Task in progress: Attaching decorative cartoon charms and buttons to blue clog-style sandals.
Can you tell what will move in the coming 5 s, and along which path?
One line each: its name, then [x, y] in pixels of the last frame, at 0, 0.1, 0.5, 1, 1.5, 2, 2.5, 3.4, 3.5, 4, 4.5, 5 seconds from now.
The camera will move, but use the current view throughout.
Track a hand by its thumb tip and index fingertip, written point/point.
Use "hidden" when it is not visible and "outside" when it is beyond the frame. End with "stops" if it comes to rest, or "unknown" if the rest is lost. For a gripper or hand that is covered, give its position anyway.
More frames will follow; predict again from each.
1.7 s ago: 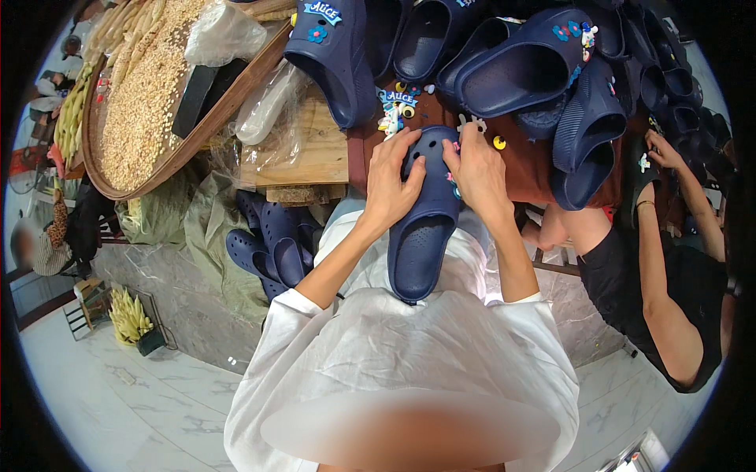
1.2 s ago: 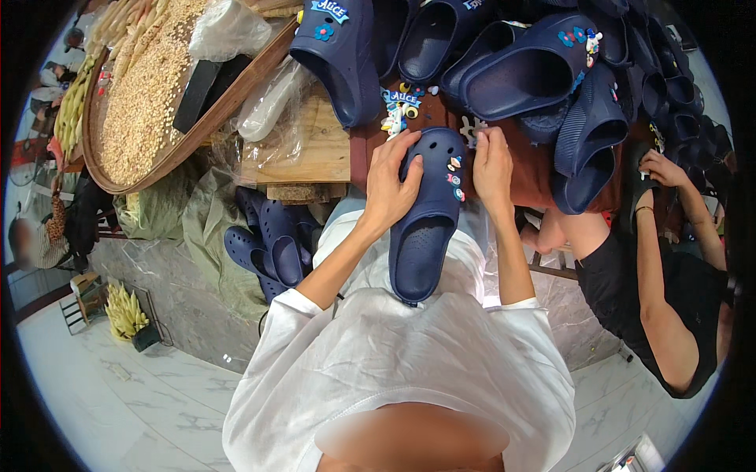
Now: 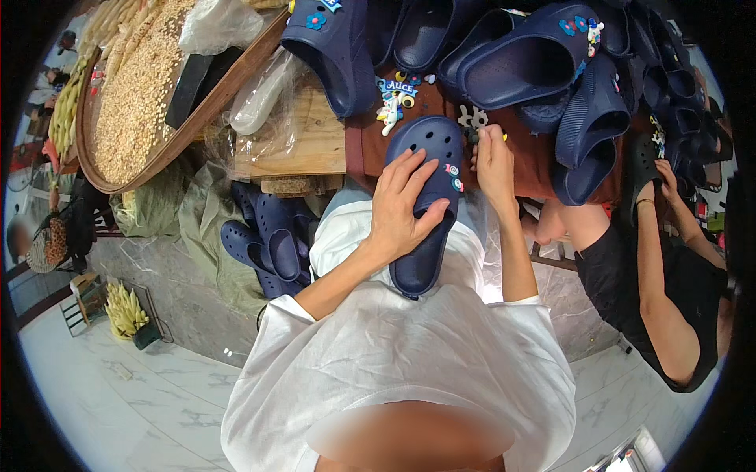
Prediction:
navy clog sandal: [423, 203] [425, 203] [423, 204] [423, 204] [423, 204] [422, 204] [422, 204] [397, 206] [361, 204] [245, 252] [257, 241] [259, 237]
small pink charm: [451, 170] [453, 169] [457, 171] [453, 168] [475, 134] hidden hidden hidden hidden hidden hidden hidden
right hand: [478, 133]/[476, 140] [483, 127]/[482, 132] [438, 167]/[467, 177] [452, 160]/[464, 166] [476, 131]/[482, 139] [451, 168]/[471, 181] [466, 177]/[465, 187] [486, 124]/[487, 114] [487, 123]/[487, 115] [488, 130]/[486, 121] [417, 126]/[420, 110] [351, 99]/[381, 72]

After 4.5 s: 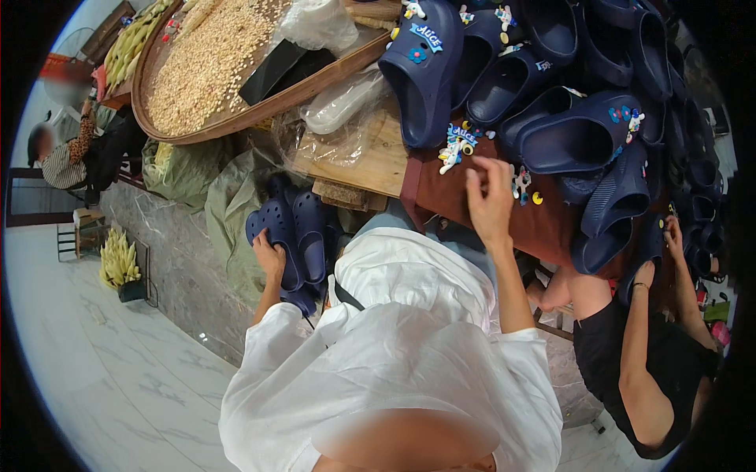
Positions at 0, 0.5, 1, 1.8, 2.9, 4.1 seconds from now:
navy clog sandal: [422, 71] [419, 75] [411, 138] [403, 188] [407, 185] [426, 181]
white cartoon bunny charm: [413, 8] [413, 8] [402, 62] [404, 124] [411, 121] [442, 122]
blue Alice lettering charm: [426, 37] [426, 37] [431, 97] [425, 162] [429, 158] [453, 161]
blue flower charm: [418, 54] [418, 54] [429, 118] [422, 182] [425, 179] [446, 179]
round yellow charm: [395, 33] [395, 33] [380, 92] [378, 150] [383, 146] [409, 137]
pale blue heart charm: hidden hidden [376, 107] [370, 167] [374, 162] [398, 150]
bunch of cartoon charms: [458, 145] [458, 145] [458, 145] [462, 136] [481, 155] [497, 181]
left hand: [274, 246]/[265, 228] [291, 253]/[278, 232] [305, 219]/[295, 202] [373, 212]/[362, 188] [377, 207]/[367, 182] [389, 198]/[387, 172]
right hand: [471, 173]/[477, 159] [421, 133]/[450, 116] [430, 207]/[440, 187] [443, 148]/[446, 124] [458, 151]/[470, 135] [506, 185]/[519, 176]

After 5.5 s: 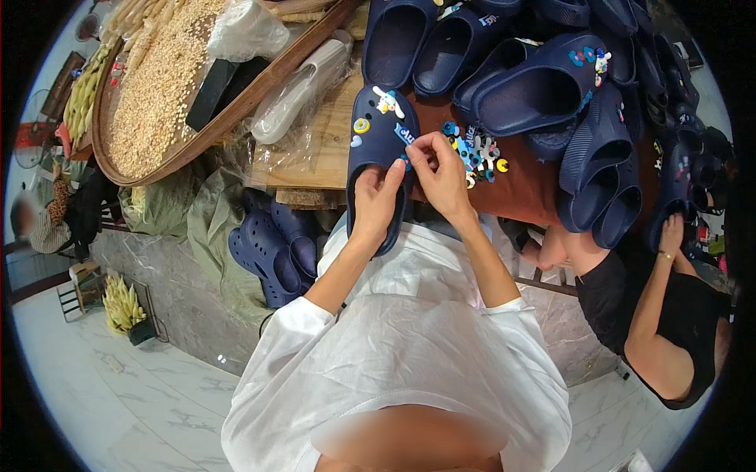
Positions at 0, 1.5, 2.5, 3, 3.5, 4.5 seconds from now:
navy clog sandal: [382, 165] [382, 164] [365, 174] [364, 176] [372, 169] [372, 174]
white cartoon bunny charm: [387, 101] [388, 102] [390, 116] [405, 118] [396, 126] [411, 129]
blue Alice lettering charm: [405, 136] [403, 131] [464, 136] stops
blue flower charm: [406, 164] hidden [448, 128] stops
round yellow charm: [361, 125] [361, 125] [361, 145] [373, 153] [443, 141] [448, 139]
pale blue heart charm: [356, 142] [355, 140] [353, 163] [361, 169] [351, 167] [362, 175]
left hand: [399, 162]/[403, 163] [402, 160]/[395, 146] [356, 175]/[369, 156] [368, 178]/[372, 162] [347, 174]/[363, 157] [347, 184]/[363, 171]
right hand: [409, 151]/[417, 150] [402, 139]/[423, 136] [371, 159]/[365, 134] [371, 169]/[374, 148] [435, 144]/[446, 139] [366, 182]/[370, 169]

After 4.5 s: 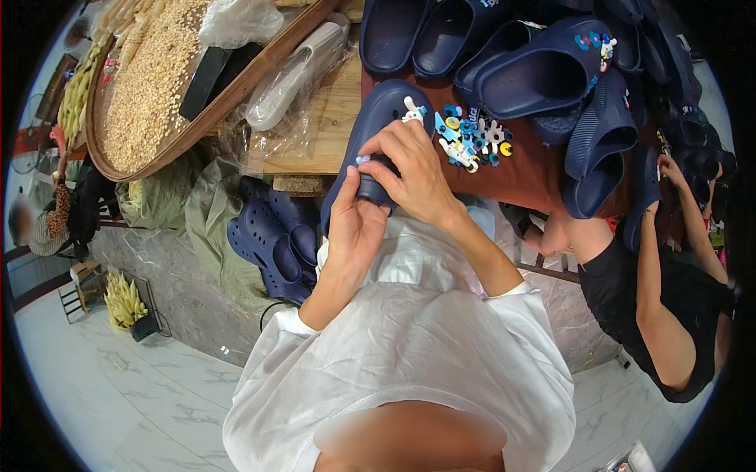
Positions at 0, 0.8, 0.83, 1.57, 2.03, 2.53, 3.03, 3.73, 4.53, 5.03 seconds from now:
navy clog sandal: [373, 159] [383, 161] [383, 160] [381, 164] [388, 163] [386, 170] [308, 178] [229, 244] [232, 233] [224, 233]
white cartoon bunny charm: [413, 112] [406, 113] [405, 113] [406, 117] [453, 126] [449, 138] [444, 150] [446, 150] [448, 148] [455, 154]
pale blue heart charm: [363, 159] [452, 132] [452, 132] hidden hidden hidden hidden hidden hidden hidden
left hand: [347, 169]/[364, 155] [368, 168]/[376, 144] [367, 161]/[379, 140] [389, 132]/[400, 116] [391, 133]/[401, 118] [387, 155]/[398, 139] [287, 208]/[296, 210] [216, 244]/[223, 245] [232, 249]/[222, 263] [204, 93]/[175, 78]
right hand: [368, 167]/[371, 154] [438, 129]/[450, 106] [429, 126]/[442, 101] [388, 117]/[412, 108] [435, 122]/[450, 112] [413, 133]/[414, 105] [436, 134]/[433, 119] [454, 155]/[452, 146] [455, 156]/[452, 148] [463, 162]/[461, 154]

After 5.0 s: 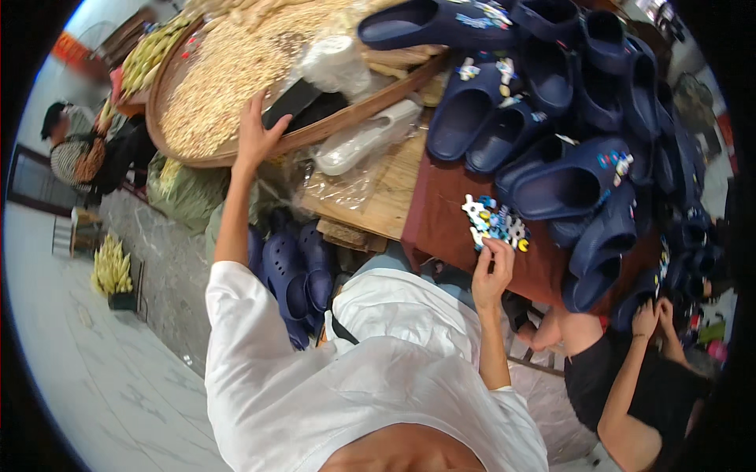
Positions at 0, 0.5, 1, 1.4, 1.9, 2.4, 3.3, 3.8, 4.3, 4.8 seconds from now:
navy clog sandal: [286, 274] [286, 274] [286, 274] [286, 274] [286, 274] [286, 274] [289, 277] [358, 277] [440, 229] [438, 225]
black smartphone: [291, 104] [299, 97] [308, 96] [289, 109] stops
left hand: [286, 117]/[265, 91] [306, 111]/[289, 82] [315, 112]/[296, 80] [216, 182]/[205, 174] [249, 248]/[227, 255] [267, 256]/[264, 257] [270, 271]/[274, 249] [322, 262]/[361, 233] [419, 235]/[421, 197] [434, 244]/[443, 231]
right hand: [487, 249]/[486, 241] [495, 257]/[496, 250] [495, 253]/[493, 246] [487, 250]/[485, 243] [484, 248]/[483, 241] [487, 245]/[484, 238] [489, 246]/[486, 239] [491, 245]/[490, 239] [507, 248]/[510, 240] [478, 245]/[492, 232]

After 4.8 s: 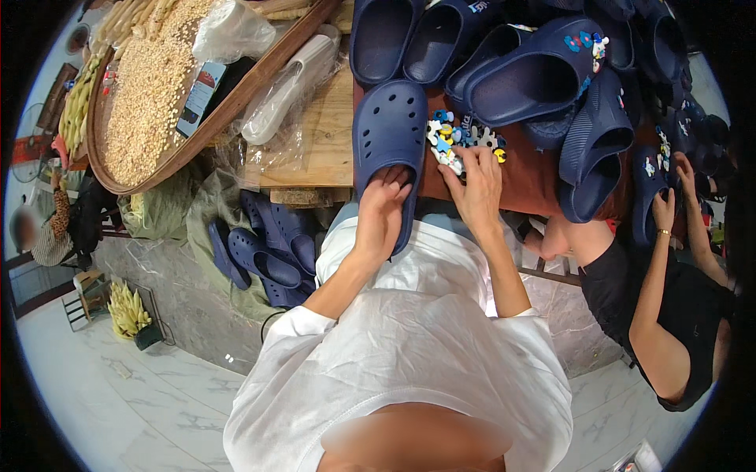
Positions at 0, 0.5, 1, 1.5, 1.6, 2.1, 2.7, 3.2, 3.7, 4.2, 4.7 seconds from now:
navy clog sandal: [389, 159] [389, 162] [384, 170] [389, 171] [389, 170] [386, 172] [388, 178] stops
white cartoon bunny charm: [450, 160] [449, 157] [431, 171] [429, 164] [428, 167] [420, 179] [415, 189] [414, 169] [415, 167] [415, 167] [417, 176]
left hand: [389, 183]/[398, 164] [396, 152]/[400, 142] [402, 176]/[401, 164] [396, 179]/[400, 170] [396, 179]/[401, 173] [392, 184]/[396, 175] [392, 189]/[394, 178] [393, 184]/[391, 169] [378, 169]/[386, 154] [377, 168]/[384, 145] [381, 178]/[387, 153]
right hand: [446, 168]/[458, 149] [450, 162]/[457, 155] [435, 175]/[435, 160] [433, 165]/[436, 154] [434, 167]/[437, 155] [425, 178]/[427, 168] [420, 190]/[427, 181] [414, 179]/[422, 161] [449, 166]/[449, 154] [477, 155]/[480, 145] [475, 156]/[475, 147]

